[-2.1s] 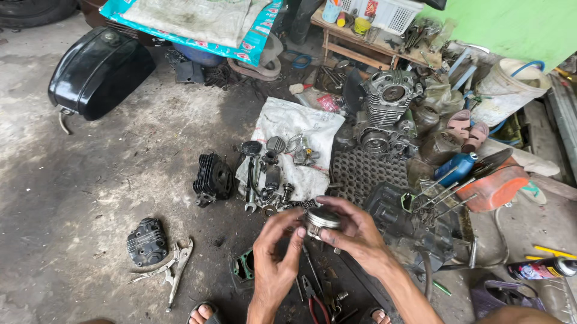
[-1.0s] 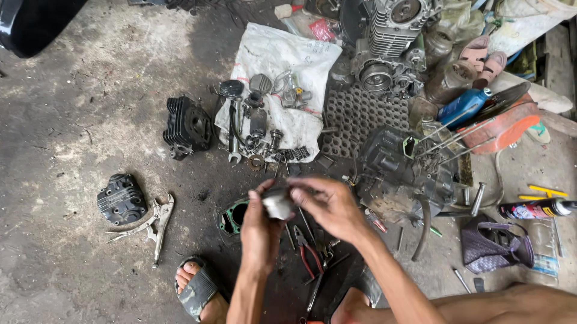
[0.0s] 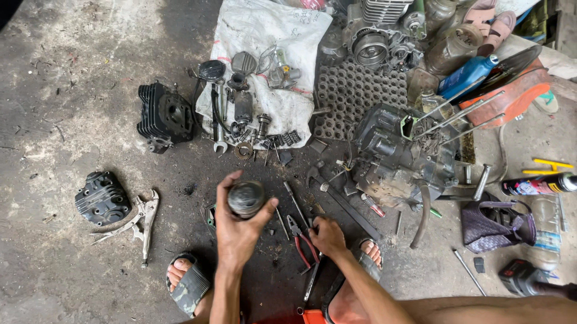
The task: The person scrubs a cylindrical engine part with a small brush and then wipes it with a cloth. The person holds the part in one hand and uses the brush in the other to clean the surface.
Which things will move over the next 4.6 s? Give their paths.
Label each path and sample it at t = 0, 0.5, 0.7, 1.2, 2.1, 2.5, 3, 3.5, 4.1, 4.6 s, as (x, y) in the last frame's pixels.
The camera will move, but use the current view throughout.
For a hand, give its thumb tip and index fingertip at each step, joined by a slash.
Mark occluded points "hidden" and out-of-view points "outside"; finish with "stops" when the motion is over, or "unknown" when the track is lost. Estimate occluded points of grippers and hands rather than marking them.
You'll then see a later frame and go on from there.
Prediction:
metal engine piston: (246, 199) (295, 139) (307, 123) (281, 160) (295, 174) (286, 208) (284, 211) (283, 206) (279, 210) (280, 219)
small dark abrasive scrubbing piece: hidden hidden hidden (323, 212) (338, 143) (309, 189) (301, 188) (305, 185) (291, 194) (293, 212)
left hand: (276, 204)/(244, 176) (321, 151)/(292, 110) (328, 138)/(301, 85) (300, 170)/(278, 130) (328, 188)/(296, 146) (308, 216)/(292, 183) (307, 223)/(286, 192) (312, 218)/(288, 187) (301, 222)/(281, 194) (301, 221)/(284, 199)
right hand: (308, 228)/(312, 232) (324, 168)/(319, 163) (301, 197)/(298, 192) (320, 218)/(322, 203) (354, 144)/(345, 139) (301, 203)/(299, 189) (300, 206)/(296, 194) (297, 202)/(298, 193) (282, 215)/(280, 205) (286, 219)/(285, 208)

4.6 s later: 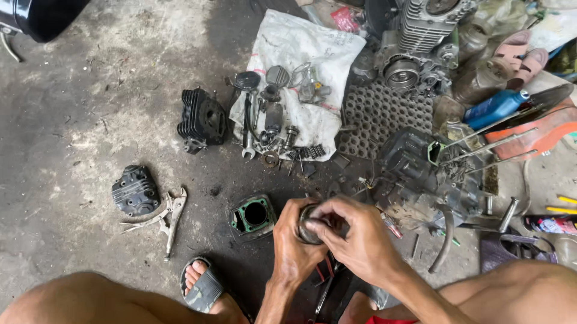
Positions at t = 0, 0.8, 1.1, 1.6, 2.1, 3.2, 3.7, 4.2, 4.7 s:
metal engine piston: (311, 224) (310, 228) (305, 227) (307, 226) (304, 225) (300, 224) (297, 221) (298, 221) (302, 225)
small dark abrasive scrubbing piece: (325, 220) (323, 219) (321, 226) (319, 210) (317, 215) (312, 213) (315, 224) (314, 222) (316, 216)
left hand: (330, 229)/(316, 206) (323, 234)/(312, 214) (317, 232)/(308, 209) (317, 229)/(307, 212) (323, 236)/(302, 207) (316, 227)/(299, 212) (310, 225)/(301, 206) (313, 221)/(299, 201) (310, 222)/(298, 210)
right hand: (318, 225)/(317, 215) (314, 233)/(316, 228) (310, 232)/(310, 225) (307, 232)/(305, 223) (309, 224)/(316, 222) (301, 221)/(310, 226) (299, 229)/(307, 223) stops

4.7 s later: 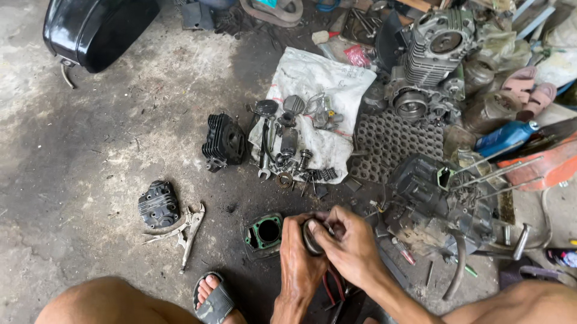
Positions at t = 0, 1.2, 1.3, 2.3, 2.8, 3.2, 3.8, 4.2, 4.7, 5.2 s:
small dark abrasive scrubbing piece: (327, 229) (320, 228) (322, 228) (322, 224) (320, 235) (323, 233) (322, 224) (323, 221) (323, 235) (326, 217)
left hand: (322, 234)/(311, 222) (328, 251)/(309, 218) (331, 247)/(313, 219) (331, 245)/(313, 219) (329, 242)/(313, 220) (331, 243)/(314, 219) stops

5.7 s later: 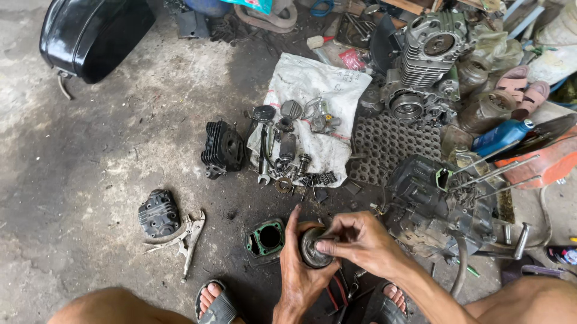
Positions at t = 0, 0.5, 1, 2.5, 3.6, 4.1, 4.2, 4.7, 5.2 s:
metal engine piston: (316, 248) (316, 249) (311, 243) (319, 233) stops
small dark abrasive scrubbing piece: (328, 238) (330, 233) (323, 223) (330, 213) (327, 216) (324, 217) (323, 226) (328, 212) (326, 217)
left hand: (333, 257)/(298, 207) (337, 252)/(303, 208) (331, 252)/(299, 211) (340, 240)/(321, 211) (339, 234)/(316, 212) (330, 230)/(312, 208) (331, 228)/(311, 208) (332, 229)/(313, 211) (337, 235)/(314, 212)
right hand: (320, 241)/(332, 243) (321, 239)/(324, 239) (317, 241)/(328, 242) (319, 230)/(327, 223) (317, 232)/(330, 230) (313, 227)/(322, 231) (312, 227)/(322, 231) (313, 229)/(321, 231) (317, 226)/(325, 226)

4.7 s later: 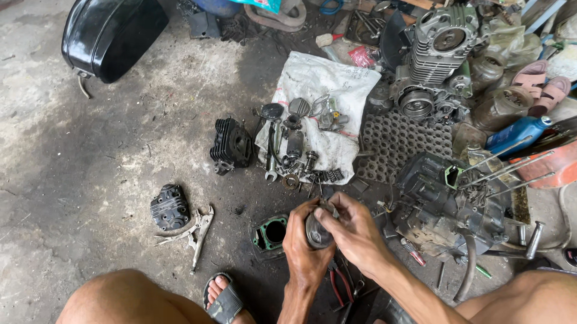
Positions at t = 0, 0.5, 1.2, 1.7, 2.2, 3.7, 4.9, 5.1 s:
small dark abrasive scrubbing piece: (328, 208) (326, 212) (327, 231) (335, 239) (336, 219) (341, 239) (329, 236) (328, 237)
left hand: (332, 225)/(313, 207) (337, 230)/(314, 208) (342, 238)/(320, 211) (330, 240)/(320, 214) (333, 241)/(317, 213) (339, 247)/(323, 223) (327, 241)/(313, 220) (330, 241)/(315, 218)
right hand: (314, 225)/(321, 227) (317, 222)/(325, 221) (323, 240)/(330, 235) (322, 247)/(334, 240) (333, 230)/(339, 226) (326, 251)/(329, 240) (317, 247)/(322, 245) (316, 242)/(320, 237)

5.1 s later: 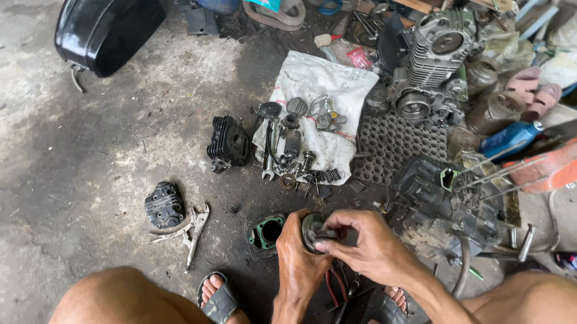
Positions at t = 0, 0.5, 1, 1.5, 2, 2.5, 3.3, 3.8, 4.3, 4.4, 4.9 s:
small dark abrasive scrubbing piece: (328, 235) (330, 233) (326, 233) (324, 235) (326, 238) (341, 215) (344, 230) (338, 222) (332, 212) (335, 226) (337, 225)
left hand: (330, 240)/(315, 216) (331, 239)/(312, 216) (327, 242)/(313, 217) (337, 247)/(319, 221) (340, 249)/(324, 223) (335, 236)/(308, 209) (341, 242)/(320, 219) (334, 239)/(310, 216) (334, 242)/(312, 219) (334, 243)/(311, 219) (337, 239)/(316, 218)
right hand: (316, 240)/(320, 235) (317, 247)/(319, 239) (313, 250)/(317, 238) (313, 255)/(316, 241) (320, 256)/(324, 241) (333, 229)/(336, 223) (333, 233)/(346, 235) (327, 235)/(336, 234) (323, 228)/(332, 227) (326, 230)/(337, 230) (324, 231)/(332, 232)

